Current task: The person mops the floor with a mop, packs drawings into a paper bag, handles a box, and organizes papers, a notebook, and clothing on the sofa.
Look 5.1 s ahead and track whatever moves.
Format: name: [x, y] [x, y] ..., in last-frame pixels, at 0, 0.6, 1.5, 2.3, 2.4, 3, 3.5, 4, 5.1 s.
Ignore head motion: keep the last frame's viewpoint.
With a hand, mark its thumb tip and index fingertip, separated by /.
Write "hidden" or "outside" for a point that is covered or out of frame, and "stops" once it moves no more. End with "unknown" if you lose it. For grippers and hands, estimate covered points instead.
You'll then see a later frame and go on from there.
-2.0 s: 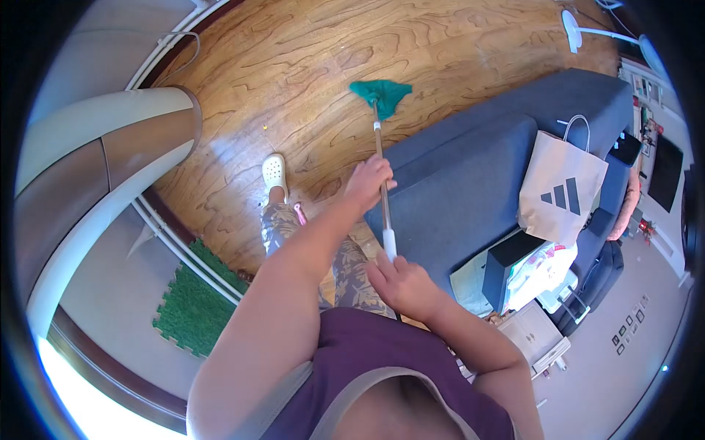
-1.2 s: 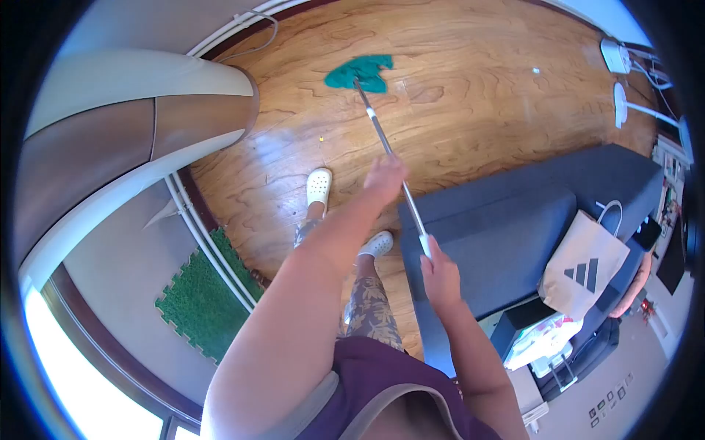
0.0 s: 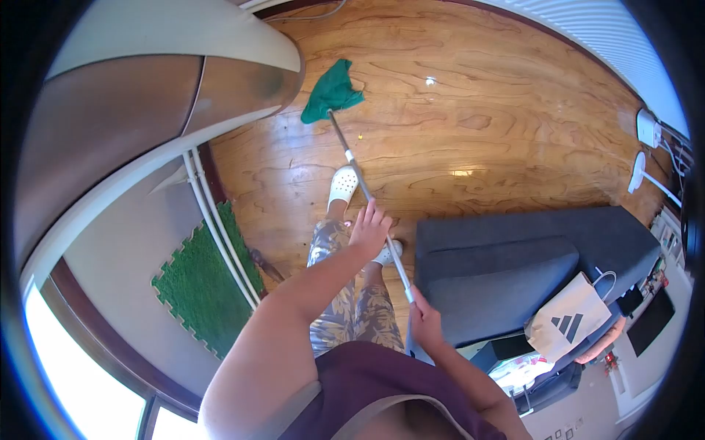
flat mop with metal pole: [366, 189] [350, 192] [303, 176] [381, 173] [377, 157] [377, 194] [361, 97] [402, 234] [484, 243]
green mop cloth: [332, 93] [281, 130] [238, 151] [333, 114] [333, 101] [346, 117] [343, 42] [390, 142] [481, 185]
left hand: [390, 234]/[387, 218] [386, 213]/[379, 202] [335, 187]/[335, 177] [405, 209]/[413, 205] [394, 191]/[404, 188] [392, 232]/[394, 228] [363, 111]/[369, 104] [408, 275]/[410, 273] [472, 259]/[473, 254]
right hand: [414, 305]/[414, 289] [439, 269]/[431, 250] [386, 231]/[375, 213] [449, 276]/[449, 256] [443, 260]/[443, 240] [417, 303]/[419, 287] [386, 185]/[387, 167] [416, 342]/[420, 327] [459, 354]/[480, 330]

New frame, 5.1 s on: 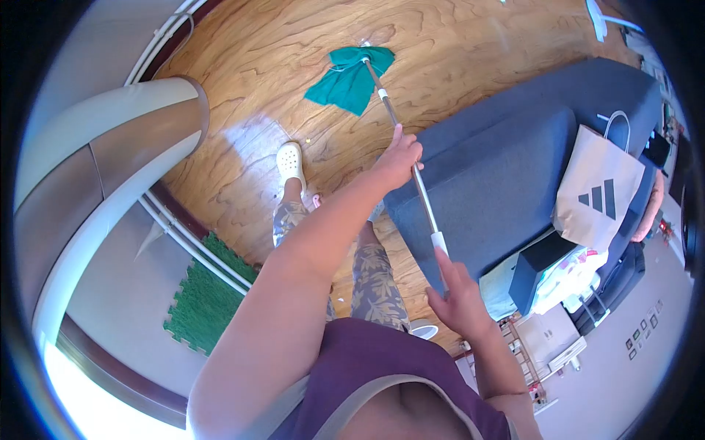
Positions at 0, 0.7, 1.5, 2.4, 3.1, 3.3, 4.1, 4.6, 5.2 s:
flat mop with metal pole: [403, 137] [390, 158] [385, 224] [322, 197] [272, 170] [269, 210] [403, 145] [377, 140] [377, 156]
green mop cloth: [350, 79] [328, 90] [311, 184] [241, 207] [211, 191] [202, 231] [265, 160] [261, 154] [260, 160]
left hand: [417, 166]/[415, 160] [408, 198]/[409, 189] [408, 239]/[405, 227] [366, 194]/[360, 189] [312, 164]/[309, 158] [310, 198]/[304, 192] [499, 172]/[489, 160] [449, 149]/[447, 140] [449, 169]/[450, 162]
right hand: [434, 289]/[442, 247] [427, 295]/[435, 260] [463, 312]/[451, 287] [448, 222]/[416, 216] [389, 168]/[351, 168] [389, 186]/[358, 178] [610, 205]/[600, 179] [565, 185]/[549, 162] [559, 212]/[553, 186]

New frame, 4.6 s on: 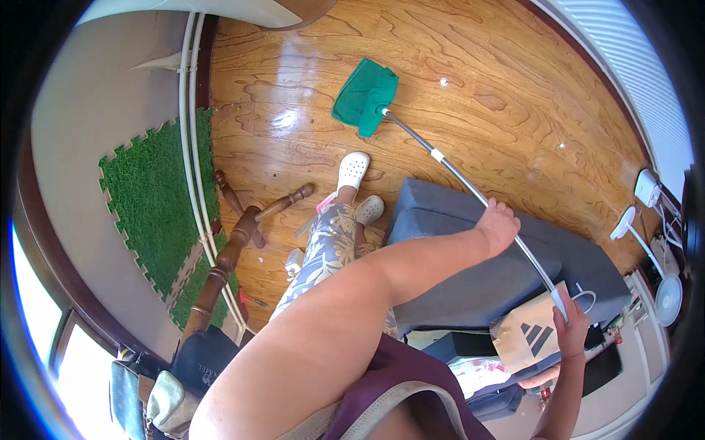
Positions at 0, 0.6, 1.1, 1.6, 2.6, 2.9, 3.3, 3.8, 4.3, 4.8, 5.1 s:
flat mop with metal pole: [465, 181] [461, 194] [435, 161] [387, 135] [420, 67] [435, 156] [491, 221] [496, 231] [450, 237] [421, 212] [388, 160]
green mop cloth: [366, 96] [374, 103] [365, 91] [322, 64] outside [430, 57] [504, 148] [482, 166] [400, 185] [359, 150] [315, 110]
left hand: [506, 233]/[507, 226] [495, 246]/[497, 241] [472, 201]/[468, 196] [411, 169]/[411, 172] [417, 97]/[422, 85] [436, 207]/[439, 194] [479, 257]/[482, 249] [502, 256]/[492, 245] [472, 256]/[466, 245] [439, 235]/[440, 229] [415, 182]/[419, 178]
right hand: [557, 311]/[562, 292] [545, 324]/[553, 307] [518, 280]/[518, 259] [467, 256]/[465, 233] [441, 189]/[443, 167] [436, 297]/[444, 276] [455, 338]/[476, 314] [515, 342]/[519, 328] [529, 340]/[526, 326] [506, 330]/[501, 320] [507, 285]/[500, 272]

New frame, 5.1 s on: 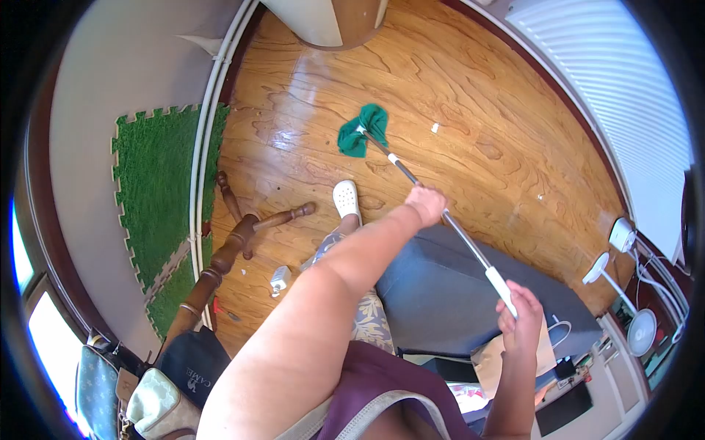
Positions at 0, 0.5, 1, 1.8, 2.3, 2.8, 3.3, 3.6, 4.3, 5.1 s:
flat mop with metal pole: [420, 187] [376, 151] [332, 103] [258, 77] [280, 98] [281, 144] [300, 175] [311, 142] [360, 41] [241, 141]
green mop cloth: [363, 131] [302, 96] [252, 76] [199, 67] [213, 81] [210, 119] [225, 148] [217, 142] [256, 71] [204, 177]
left hand: [434, 210]/[436, 208] [392, 164]/[395, 164] [360, 108]/[363, 111] [291, 74]/[283, 76] [320, 106]/[311, 105] [313, 150]/[312, 147] [333, 181]/[333, 178] [352, 148]/[352, 146] [407, 45]/[409, 44] [283, 119]/[281, 118]
right hand: [516, 292]/[509, 283] [471, 248]/[456, 248] [422, 156]/[415, 148] [312, 95]/[294, 78] [368, 140]/[363, 121] [373, 189]/[362, 165] [398, 210]/[379, 186] [465, 162]/[437, 140] [513, 24]/[484, 10] [267, 65]/[260, 68]

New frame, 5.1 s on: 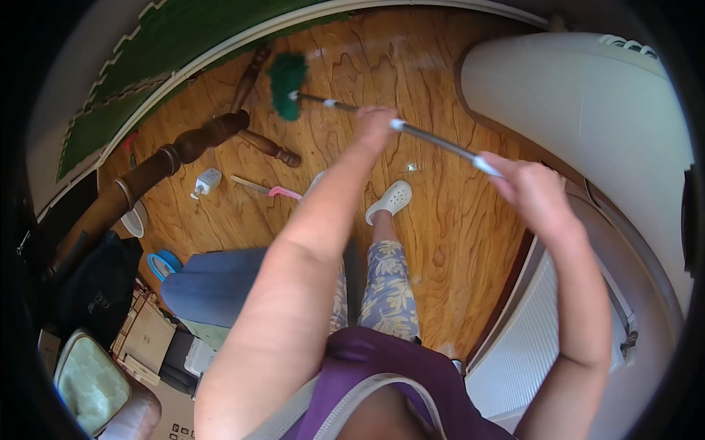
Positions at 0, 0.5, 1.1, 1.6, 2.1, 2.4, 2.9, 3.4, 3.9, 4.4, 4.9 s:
flat mop with metal pole: [363, 112] [420, 162] [509, 241] [490, 194] [381, 142] [371, 137] [334, 122] [360, 123] [482, 200] [466, 217] [410, 213]
green mop cloth: [287, 84] [287, 90] [409, 135] [392, 117] [301, 99] [280, 96] [274, 65] [284, 67] [392, 117] [386, 148] [330, 153]
left hand: [397, 126]/[396, 123] [467, 199]/[470, 200] [534, 280]/[532, 270] [526, 241]/[524, 232] [396, 162]/[400, 159] [411, 164]/[420, 163] [363, 148]/[368, 143] [386, 148]/[394, 142] [511, 230]/[513, 230] [498, 245]/[498, 243] [437, 237]/[443, 230]
right hand: [500, 181]/[490, 160] [559, 289]/[559, 271] [580, 347]/[582, 332] [581, 312]/[581, 295] [492, 221]/[486, 201] [506, 229]/[498, 206] [430, 220]/[423, 199] [463, 231]/[458, 208] [567, 315]/[564, 297] [566, 308]/[557, 294] [514, 294]/[507, 280]

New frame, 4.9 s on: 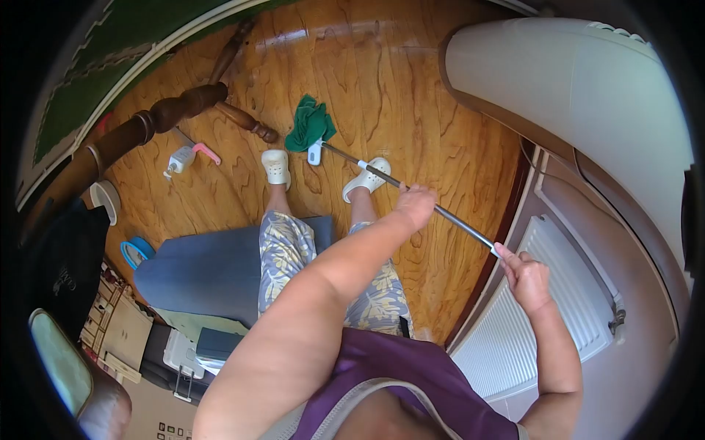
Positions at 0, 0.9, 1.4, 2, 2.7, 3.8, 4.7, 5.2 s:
flat mop with metal pole: [393, 181] [275, 99] [295, 128] [396, 254] [221, 408] [132, 311] [85, 401] [88, 297]
green mop cloth: [310, 123] [213, 62] stops
left hand: [421, 208]/[427, 202] [308, 124]/[312, 99] [344, 151]/[344, 145] [244, 326]/[238, 311] [220, 334]/[219, 327] [207, 320]/[211, 318] [156, 304]/[158, 302] [114, 283]/[117, 279]
right hand: [506, 264]/[499, 249] [359, 154]/[352, 135] [398, 192]/[389, 168] [501, 328]/[503, 307] outside [159, 368]/[157, 354] unknown

